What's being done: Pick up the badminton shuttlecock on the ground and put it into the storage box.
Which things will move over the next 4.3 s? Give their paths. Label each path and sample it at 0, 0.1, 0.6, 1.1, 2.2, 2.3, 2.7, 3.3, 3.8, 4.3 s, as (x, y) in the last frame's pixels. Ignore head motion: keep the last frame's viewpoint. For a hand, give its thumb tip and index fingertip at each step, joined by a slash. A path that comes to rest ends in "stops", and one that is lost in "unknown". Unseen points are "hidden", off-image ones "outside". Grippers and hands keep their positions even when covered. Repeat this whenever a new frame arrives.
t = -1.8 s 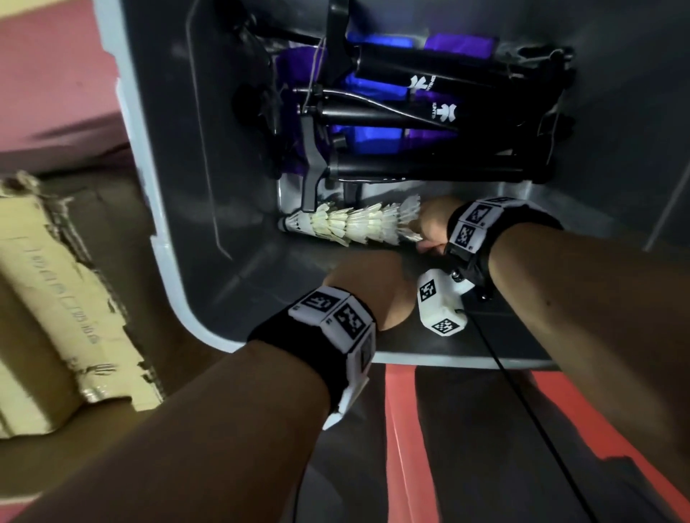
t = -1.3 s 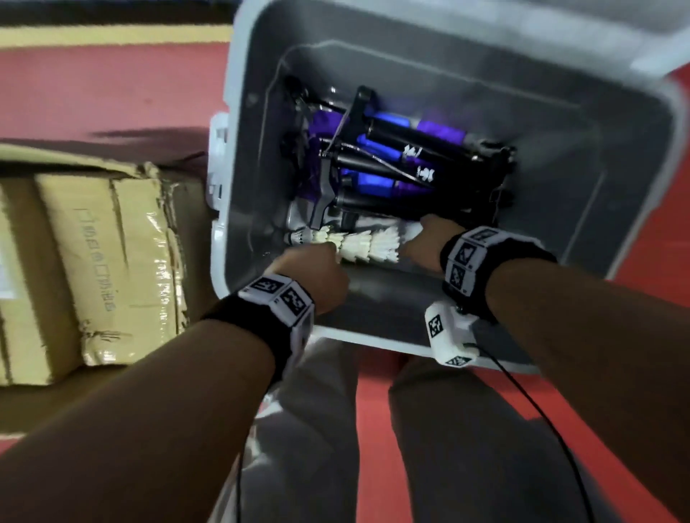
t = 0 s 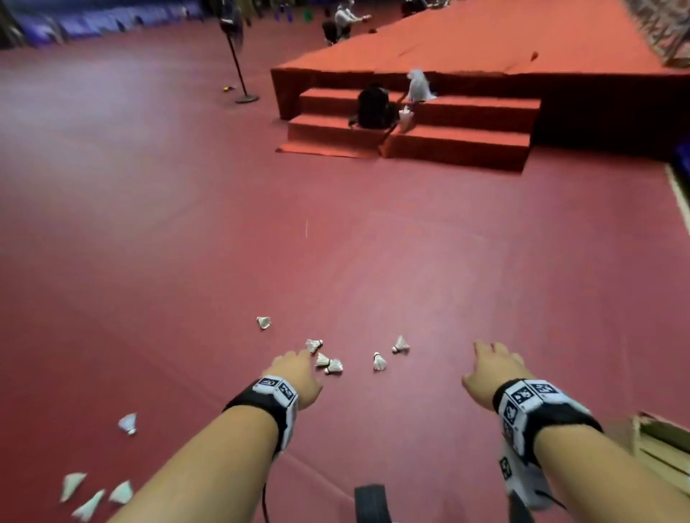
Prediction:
white feather shuttlecock: (378, 361) (378, 361) (378, 361) (378, 361) (380, 328) (391, 308) (459, 243) (583, 422) outside outside
white feather shuttlecock: (400, 345) (400, 345) (400, 345) (400, 345) (406, 325) (414, 308) (465, 256) (512, 497) outside outside
left hand: (319, 377)/(308, 360) (299, 375)/(289, 360) (346, 297)/(341, 291) (368, 290)/(371, 284) (376, 327)/(375, 330) (385, 306)/(384, 309) (445, 240)/(448, 239) (608, 417)/(583, 396) outside outside
right hand: (468, 372)/(479, 341) (442, 368)/(452, 340) (429, 297)/(439, 282) (409, 287)/(421, 265) (409, 322)/(410, 324) (415, 305)/(415, 307) (464, 254)/(466, 254) (505, 494)/(512, 505) outside unknown

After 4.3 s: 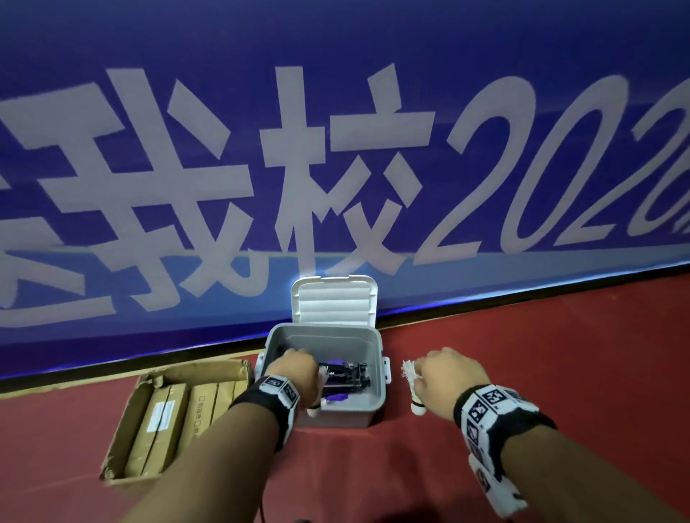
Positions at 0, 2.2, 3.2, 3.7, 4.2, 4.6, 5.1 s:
white feather shuttlecock: (413, 387) (335, 392) (333, 374) (332, 364) hidden hidden hidden
left hand: (321, 379)/(310, 383) (320, 397)/(320, 401) (313, 404)/(312, 407) (316, 364)/(313, 369) (291, 234)/(280, 237) (177, 281)/(144, 289) unknown
right hand: (419, 376)/(419, 375) (337, 397)/(338, 399) unknown

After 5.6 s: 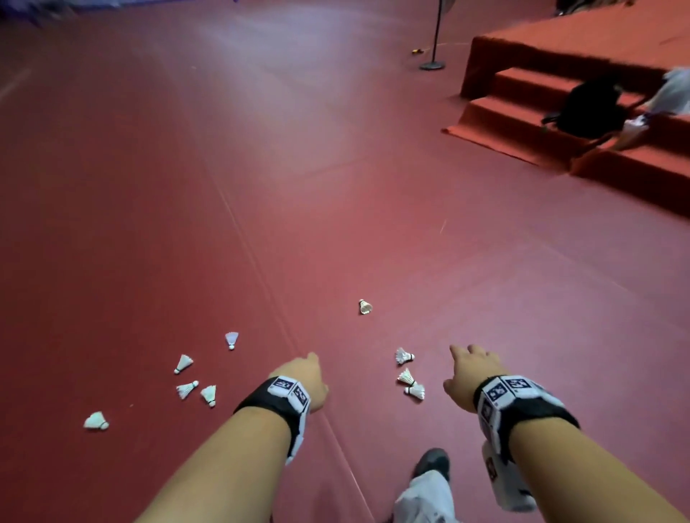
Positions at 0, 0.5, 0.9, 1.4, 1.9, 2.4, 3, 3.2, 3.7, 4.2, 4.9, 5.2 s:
white feather shuttlecock: (403, 356) (403, 356) (403, 356) (404, 354) (451, 323) (620, 264) outside outside hidden hidden hidden hidden
white feather shuttlecock: (415, 391) (415, 391) (415, 391) (415, 388) (459, 361) (628, 302) outside outside hidden hidden hidden hidden
left hand: (324, 383)/(310, 368) (404, 285)/(395, 275) (416, 307)/(416, 308) (405, 358)/(396, 359) (445, 325)/(442, 324) (610, 259)/(601, 256) outside outside outside unknown
right hand: (441, 380)/(452, 351) (471, 296)/(474, 291) (441, 327)/(451, 331) (414, 387)/(419, 394) (458, 359)/(460, 363) (604, 295)/(618, 306) (549, 514)/outside outside unknown

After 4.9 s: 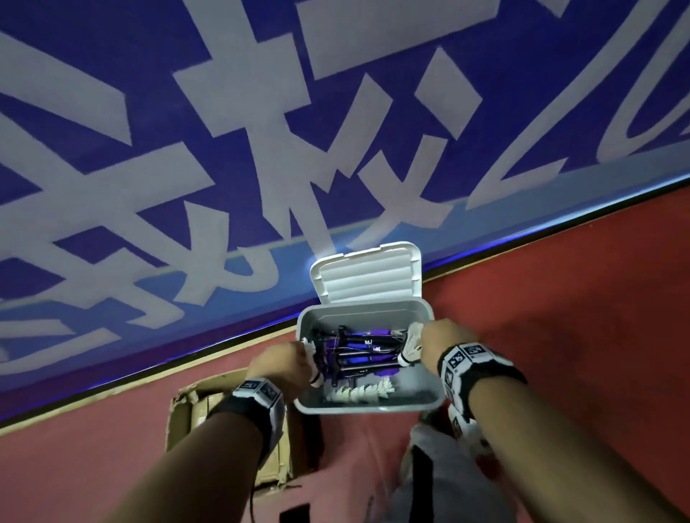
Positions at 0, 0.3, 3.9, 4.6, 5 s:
white feather shuttlecock: (312, 363) (362, 350) hidden hidden hidden
left hand: (307, 364)/(306, 366) (365, 349)/(359, 358) (364, 357)/(361, 358) (615, 487)/(629, 453) unknown
right hand: (429, 347)/(428, 341) (423, 356)/(428, 358) (399, 357)/(402, 362) outside unknown

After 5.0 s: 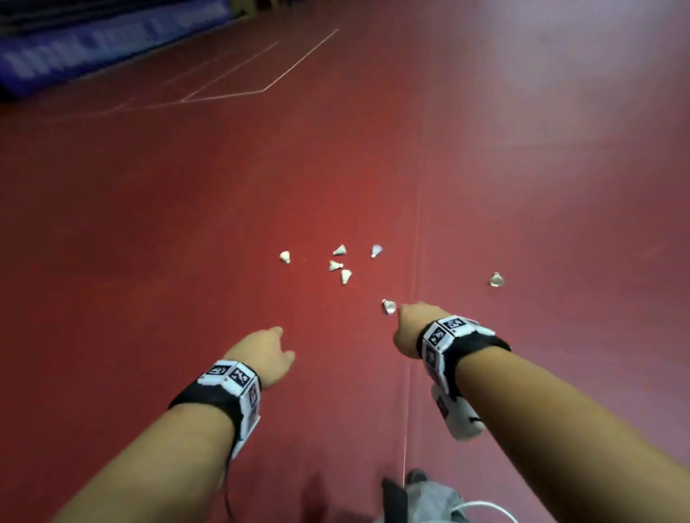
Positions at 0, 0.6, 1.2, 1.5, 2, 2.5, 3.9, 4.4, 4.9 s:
white feather shuttlecock: (335, 265) (335, 265) (335, 265) (335, 265) (335, 265) (335, 265) (301, 229) (258, 341) outside
pale lavender shuttlecock: (376, 250) (376, 250) (376, 250) (376, 250) (376, 250) (376, 250) (270, 234) (167, 348) outside
left hand: (289, 351)/(278, 333) (291, 240)/(286, 237) (283, 193)/(282, 194) (302, 170)/(300, 172) (334, 233)/(332, 236) (333, 261)/(331, 262) (300, 214)/(300, 224) (258, 325)/(250, 343) outside
right hand: (403, 334)/(398, 320) (356, 235)/(363, 229) (335, 186)/(341, 186) (350, 165)/(355, 167) (368, 228)/(374, 226) (371, 254)/(376, 248) (269, 228)/(272, 238) (170, 342)/(165, 355) (135, 516)/outside

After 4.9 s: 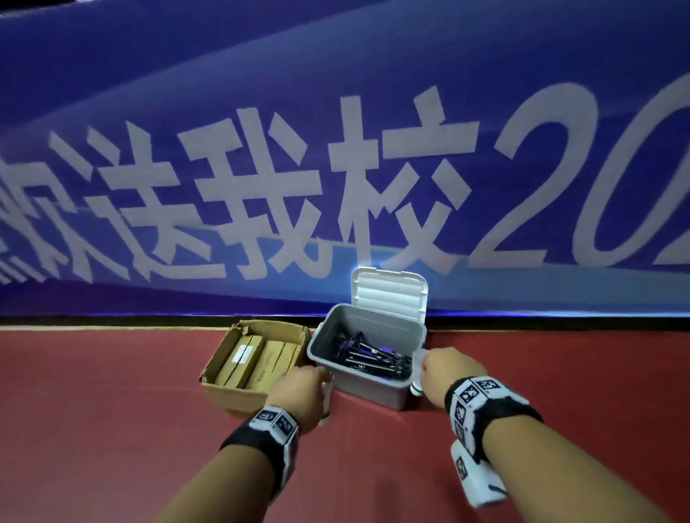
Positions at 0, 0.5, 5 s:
white feather shuttlecock: (326, 401) (337, 307) hidden
pale lavender shuttlecock: (417, 371) (411, 296) hidden
left hand: (318, 391)/(331, 374) (336, 297)/(343, 296) (372, 371)/(373, 375)
right hand: (426, 376)/(423, 376) (417, 292)/(416, 297) unknown

